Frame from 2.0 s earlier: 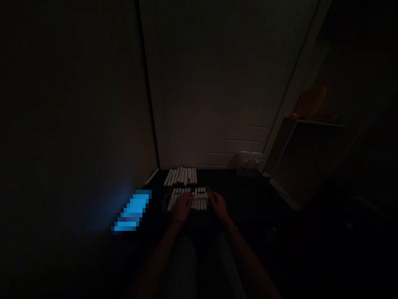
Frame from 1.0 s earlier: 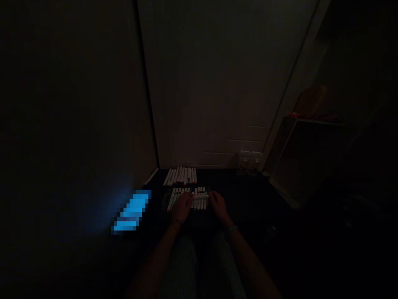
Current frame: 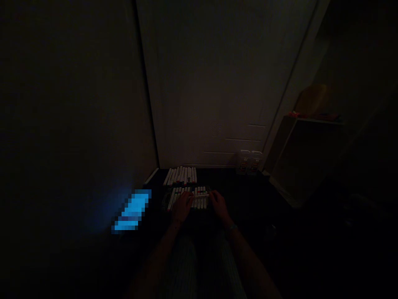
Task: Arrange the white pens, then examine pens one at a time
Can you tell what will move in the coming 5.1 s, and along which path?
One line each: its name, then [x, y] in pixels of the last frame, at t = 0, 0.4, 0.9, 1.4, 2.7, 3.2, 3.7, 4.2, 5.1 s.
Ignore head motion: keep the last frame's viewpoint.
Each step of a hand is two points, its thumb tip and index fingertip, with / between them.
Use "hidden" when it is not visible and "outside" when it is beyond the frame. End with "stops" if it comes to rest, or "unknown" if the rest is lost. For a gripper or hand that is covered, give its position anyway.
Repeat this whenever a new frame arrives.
white marker pen: [201, 196] [200, 196] [201, 197] [201, 197] [201, 196] [201, 196] [201, 196] [201, 196] [210, 186]

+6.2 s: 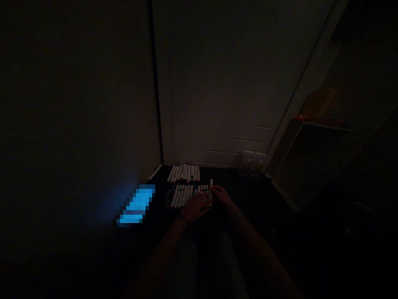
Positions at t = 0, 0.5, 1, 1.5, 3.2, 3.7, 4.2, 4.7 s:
clear folding case of white pens: [193, 196] [193, 196] [193, 196] [193, 196] [199, 195] [204, 189] [204, 187] [201, 197]
left hand: [209, 209]/[214, 201] [209, 209]/[213, 204] [210, 209]/[216, 204] [210, 208]/[215, 203] [189, 193]/[185, 183] [204, 194]/[196, 182] [205, 202]/[201, 186] [194, 193]/[194, 188]
right hand: [212, 188]/[209, 189] [210, 190]/[213, 190] [212, 191]/[212, 187] [213, 191]/[211, 187] [217, 191]/[218, 184] unknown

